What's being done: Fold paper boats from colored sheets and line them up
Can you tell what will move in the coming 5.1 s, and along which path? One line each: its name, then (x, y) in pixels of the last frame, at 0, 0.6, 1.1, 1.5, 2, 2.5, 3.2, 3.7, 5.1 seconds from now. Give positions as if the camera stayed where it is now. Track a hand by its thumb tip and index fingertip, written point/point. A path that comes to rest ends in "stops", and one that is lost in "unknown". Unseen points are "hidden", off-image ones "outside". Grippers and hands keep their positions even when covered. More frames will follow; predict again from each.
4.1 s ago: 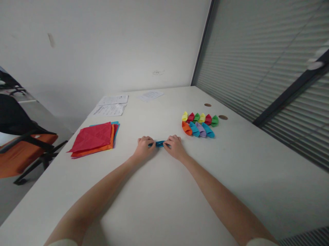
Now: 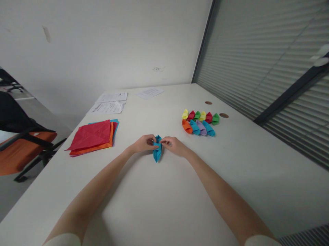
blue paper boat: (158, 149) (158, 147) (158, 147) (157, 139) (160, 143) stops
left hand: (159, 148)/(155, 145) (159, 142)/(157, 143) (161, 142)/(158, 143) (158, 136)/(156, 137) (156, 142)/(156, 146) (156, 147)/(157, 146) (155, 146)/(155, 147) (154, 146)/(155, 145) (155, 145)/(155, 143)
right hand: (162, 144)/(158, 145) (161, 141)/(160, 143) (160, 141)/(160, 143) (159, 141)/(161, 134) (166, 142)/(164, 143) stops

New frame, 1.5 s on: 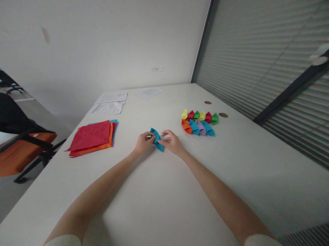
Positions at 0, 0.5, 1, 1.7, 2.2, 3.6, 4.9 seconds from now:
left hand: (158, 136)/(155, 137) (155, 142)/(156, 146) (156, 147)/(156, 146) (154, 146)/(155, 147) (154, 146)/(154, 145) stops
right hand: (159, 141)/(160, 134) (166, 142)/(164, 143) (164, 145)/(163, 144) stops

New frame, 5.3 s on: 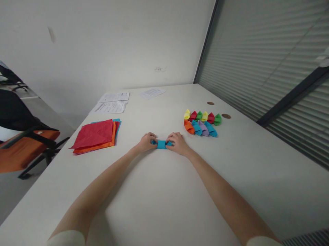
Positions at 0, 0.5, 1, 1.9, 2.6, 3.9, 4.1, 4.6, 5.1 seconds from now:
blue paper boat: (161, 144) (163, 137) (158, 135) (162, 136) (161, 138) (157, 152) (159, 153) (156, 153) (154, 154)
left hand: (157, 146)/(157, 143) (158, 137)/(153, 126) (161, 140)/(153, 127) (162, 143)/(158, 128) (163, 141)/(159, 131) (158, 141)/(162, 144) (160, 142)/(162, 144) (161, 143)/(164, 144) (158, 143)/(160, 145)
right hand: (166, 147)/(165, 144) (166, 139)/(165, 137) (162, 141)/(162, 136) (164, 141)/(165, 141) (164, 142)/(163, 133) (162, 140)/(162, 142) (164, 141)/(163, 141) (165, 143)/(165, 144) (163, 143)/(164, 145)

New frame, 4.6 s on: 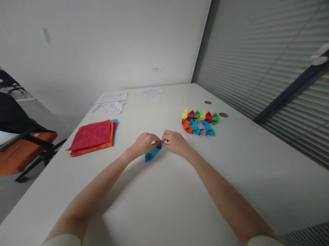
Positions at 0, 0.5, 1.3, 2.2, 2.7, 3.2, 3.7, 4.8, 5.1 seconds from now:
blue paper boat: (153, 152) (152, 154) (155, 149) (159, 152) (160, 142) (161, 138) (159, 141) (160, 129) (163, 129)
left hand: (158, 143)/(161, 143) (156, 143)/(157, 145) (155, 138)/(157, 139) (155, 139)/(159, 139) (159, 135)/(158, 134) (161, 134)/(161, 133) (160, 133)/(159, 135) (153, 131)/(152, 120) (153, 133)/(155, 131)
right hand: (162, 143)/(162, 143) (160, 143)/(161, 145) (159, 136)/(159, 136) (162, 140)/(160, 144) (159, 133)/(158, 134) (162, 134)/(160, 134) (161, 133)/(160, 135) (170, 127)/(173, 127) (171, 125)/(174, 127)

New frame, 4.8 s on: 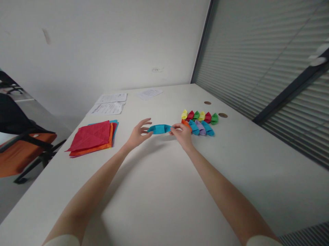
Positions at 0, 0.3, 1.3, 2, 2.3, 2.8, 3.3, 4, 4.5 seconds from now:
blue paper boat: (160, 129) (162, 130) (158, 146) (158, 144) (159, 144) (159, 141) (161, 141) (157, 139) (159, 144)
left hand: (152, 132)/(152, 121) (153, 134)/(155, 132) (153, 146)/(155, 147) (153, 145)/(154, 145) (154, 143)/(154, 144) (157, 138)/(156, 138) (159, 139)/(158, 137) (157, 134)/(152, 129) (159, 143)/(158, 142)
right hand: (169, 127)/(172, 128) (171, 126)/(173, 127) (164, 145)/(162, 146) (162, 145)/(161, 143) (163, 145)/(162, 143) (164, 140)/(162, 140) (162, 138)/(162, 137) (159, 141)/(159, 138) (160, 141)/(159, 140)

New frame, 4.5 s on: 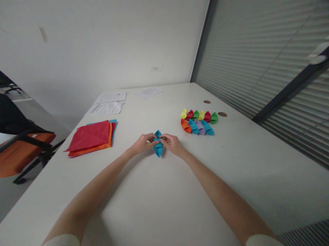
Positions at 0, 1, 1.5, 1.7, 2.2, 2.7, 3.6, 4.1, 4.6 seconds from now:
blue paper boat: (158, 143) (159, 145) (157, 137) stops
left hand: (159, 142)/(158, 141) (160, 142)/(158, 142) (159, 144)/(156, 133) (158, 143)/(158, 134) (159, 144)/(158, 134) (161, 141)/(158, 135) (160, 141)/(156, 134) (159, 144)/(158, 136) (157, 145)/(157, 140)
right hand: (160, 141)/(158, 139) (160, 139)/(161, 141) (160, 143)/(160, 132) (161, 142)/(160, 132) (161, 142)/(160, 133) (161, 142)/(159, 133) (160, 141)/(160, 135) (160, 143)/(159, 132) (161, 142)/(159, 141)

